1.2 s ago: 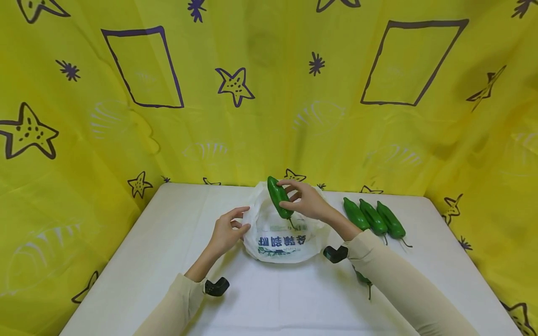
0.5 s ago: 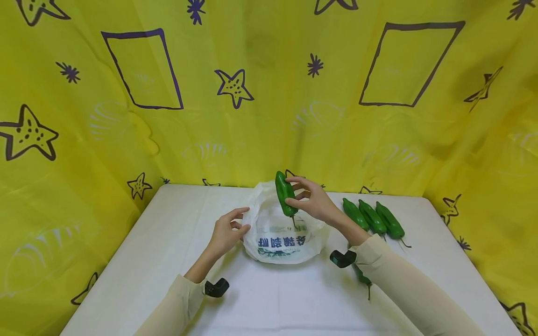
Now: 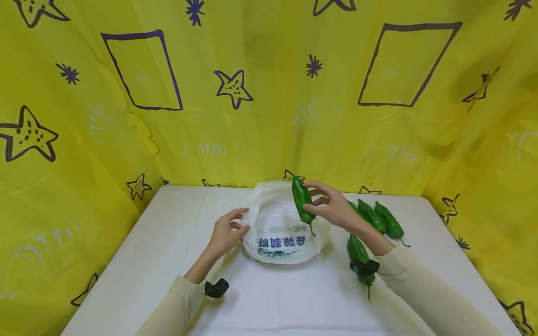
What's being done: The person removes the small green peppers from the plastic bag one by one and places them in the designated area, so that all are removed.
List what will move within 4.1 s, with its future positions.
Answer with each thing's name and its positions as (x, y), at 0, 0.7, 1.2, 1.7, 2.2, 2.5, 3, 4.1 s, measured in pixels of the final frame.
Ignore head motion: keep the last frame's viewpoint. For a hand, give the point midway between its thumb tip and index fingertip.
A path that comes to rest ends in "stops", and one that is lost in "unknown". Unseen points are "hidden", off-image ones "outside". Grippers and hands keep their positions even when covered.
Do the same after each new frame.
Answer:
small green pepper: (303, 200) (336, 213) (356, 225) (372, 235) (381, 246) (384, 250) (386, 258) (384, 263)
right hand: (307, 198) (341, 210) (363, 221) (379, 231) (388, 239) (390, 244) (392, 250) (388, 257)

